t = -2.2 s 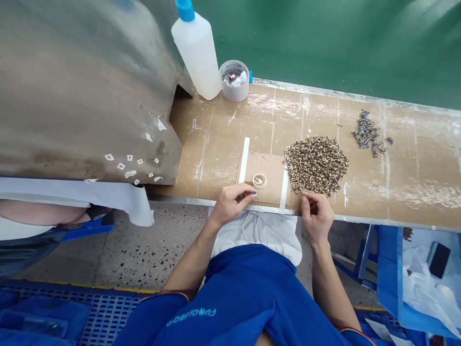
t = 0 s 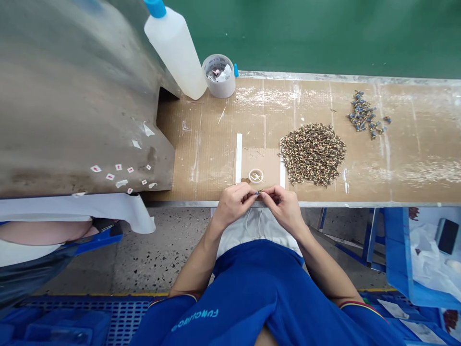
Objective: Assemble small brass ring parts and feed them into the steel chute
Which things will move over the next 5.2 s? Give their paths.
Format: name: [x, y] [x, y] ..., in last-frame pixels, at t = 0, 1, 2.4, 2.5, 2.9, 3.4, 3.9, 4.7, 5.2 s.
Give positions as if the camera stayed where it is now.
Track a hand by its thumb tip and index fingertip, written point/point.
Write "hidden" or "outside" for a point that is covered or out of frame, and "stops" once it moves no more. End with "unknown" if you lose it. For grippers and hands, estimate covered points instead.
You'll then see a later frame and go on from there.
thin wooden toothpick: hidden [262, 190] [257, 182] [257, 180] [258, 180] [257, 180] [257, 179] [257, 180] [254, 182]

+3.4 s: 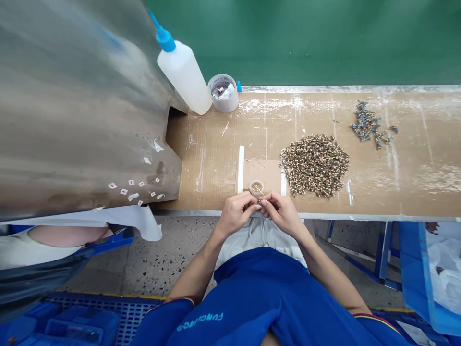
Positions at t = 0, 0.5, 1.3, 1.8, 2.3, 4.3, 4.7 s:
right hand: [259, 201]/[260, 205] [260, 200]/[263, 208] [261, 198]/[261, 206] [265, 204]/[262, 207] [264, 203]/[262, 208] [370, 170]/[365, 168] [368, 170]/[362, 170]

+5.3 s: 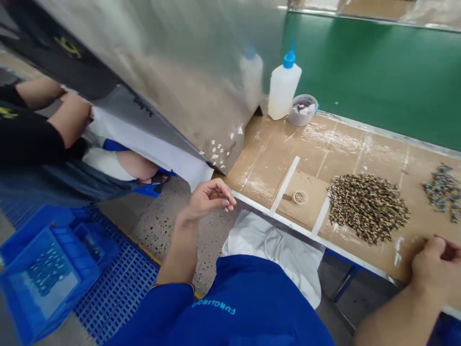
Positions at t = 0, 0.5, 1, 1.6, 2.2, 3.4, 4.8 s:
small blue-grey part: [230, 202] [292, 208] [292, 206] [290, 206] [291, 205] [291, 206] [296, 207]
left hand: [232, 201]/[226, 196] [296, 209]/[290, 207] [296, 206]/[290, 205] [293, 205]/[287, 204] [293, 204]/[287, 204] [294, 207]/[289, 206] [296, 207]/[296, 209]
right hand: [427, 235]/[430, 241] [381, 231]/[379, 227] [305, 203]/[298, 202] [298, 196]/[298, 193] [303, 194]/[299, 196] [299, 191]/[297, 197] [319, 207]/[314, 208]

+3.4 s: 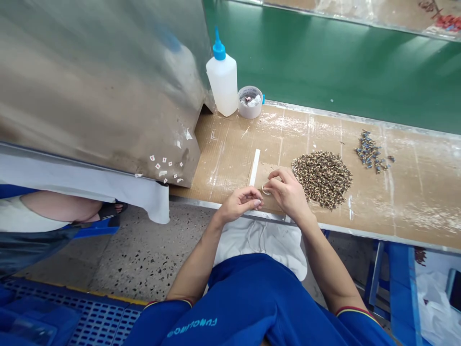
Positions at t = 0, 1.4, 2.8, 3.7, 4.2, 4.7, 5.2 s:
thin wooden toothpick: [267, 189] [275, 198] [274, 199] [271, 188] [268, 188] [268, 188] [274, 186]
right hand: [265, 185]/[265, 190] [285, 195]/[282, 196] [278, 198]/[275, 200] [275, 187]/[272, 192] [270, 184]/[268, 190] [269, 185]/[267, 191] [277, 183]/[275, 188]

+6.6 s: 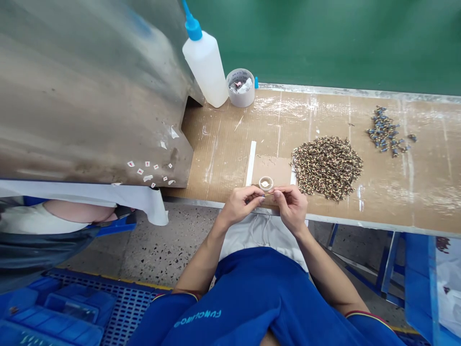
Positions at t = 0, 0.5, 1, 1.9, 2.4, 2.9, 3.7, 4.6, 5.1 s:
right hand: [276, 191]/[272, 192] [274, 193]/[272, 195] [274, 194]/[272, 196] [275, 195]/[272, 199] [282, 192]/[279, 192] [284, 190]/[279, 184] [313, 191]/[307, 187] [308, 199]/[306, 197] [325, 204]/[315, 201]

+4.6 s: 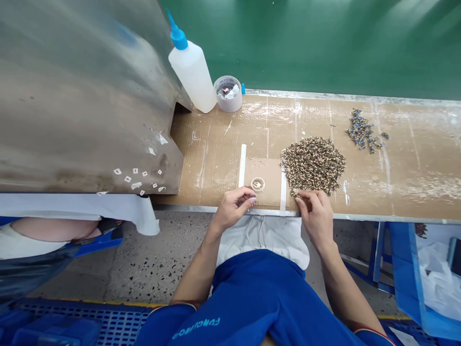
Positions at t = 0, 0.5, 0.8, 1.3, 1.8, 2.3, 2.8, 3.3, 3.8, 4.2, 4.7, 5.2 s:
small brass ring part: hidden [307, 197] [306, 197] [303, 196] [283, 199] [263, 197] [261, 201] stops
left hand: [257, 199]/[255, 201] [256, 200]/[255, 200] [255, 200]/[255, 199] [255, 200]/[255, 200] [256, 200]/[257, 203] [259, 199]/[258, 204] [259, 202]/[257, 208] [258, 203]/[256, 210] [261, 204]/[261, 207] [262, 203]/[261, 206] [262, 203]/[260, 210] [262, 203]/[260, 210]
right hand: [298, 198]/[296, 196] [315, 201]/[305, 199] [309, 200]/[307, 200] [306, 196]/[304, 201] [281, 200]/[282, 200] [263, 200]/[263, 199] [260, 202]/[262, 206] [260, 204]/[262, 210] [264, 202]/[262, 204] stops

